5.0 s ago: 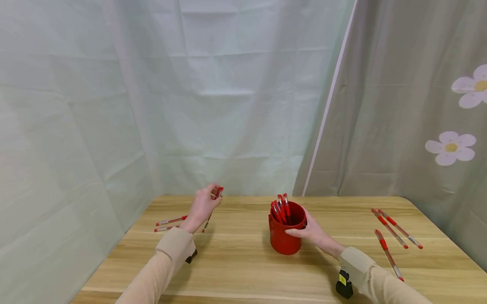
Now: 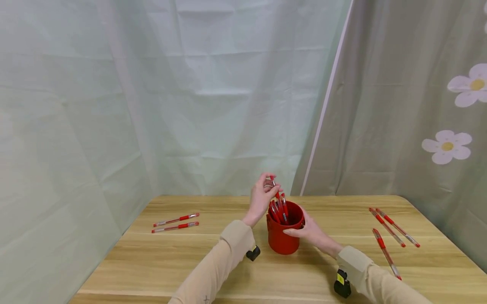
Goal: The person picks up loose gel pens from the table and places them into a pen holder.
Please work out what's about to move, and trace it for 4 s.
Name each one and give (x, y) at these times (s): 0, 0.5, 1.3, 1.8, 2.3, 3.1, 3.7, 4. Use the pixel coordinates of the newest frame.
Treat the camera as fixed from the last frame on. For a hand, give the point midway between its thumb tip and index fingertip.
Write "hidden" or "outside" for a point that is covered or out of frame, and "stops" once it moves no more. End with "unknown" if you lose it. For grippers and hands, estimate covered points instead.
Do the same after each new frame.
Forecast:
red gel pen: (278, 197) (278, 200) (280, 205) (280, 208) stops
left hand: (271, 182) (272, 186) (274, 195) (275, 199) (275, 201) (273, 196) (258, 189) (246, 190)

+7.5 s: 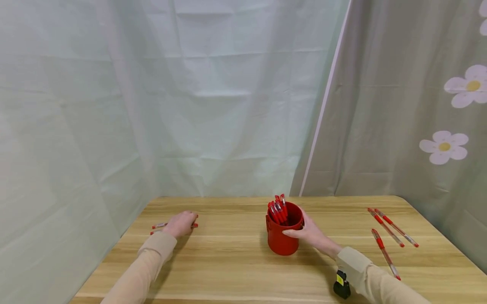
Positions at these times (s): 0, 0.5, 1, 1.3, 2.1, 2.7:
red gel pen: (174, 229) (177, 229) (182, 225) (189, 223) (197, 218) (209, 210)
left hand: (183, 227) (183, 227) (190, 225) (193, 224) (199, 215) (207, 206)

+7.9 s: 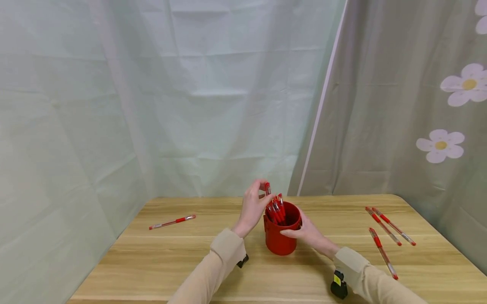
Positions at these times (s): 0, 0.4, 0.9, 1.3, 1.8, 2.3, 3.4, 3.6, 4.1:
red gel pen: (272, 203) (270, 208) (270, 210) stops
left hand: (265, 189) (263, 194) (262, 197) (261, 199) (262, 199) (263, 202) (260, 205) (260, 203) (248, 194)

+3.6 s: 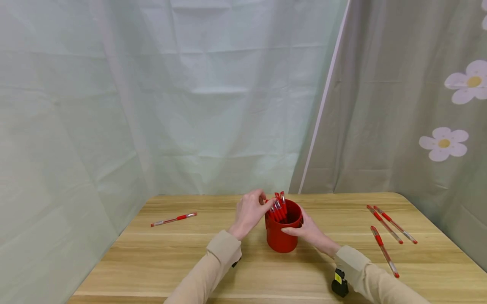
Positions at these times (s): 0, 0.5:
left hand: (261, 201) (250, 192)

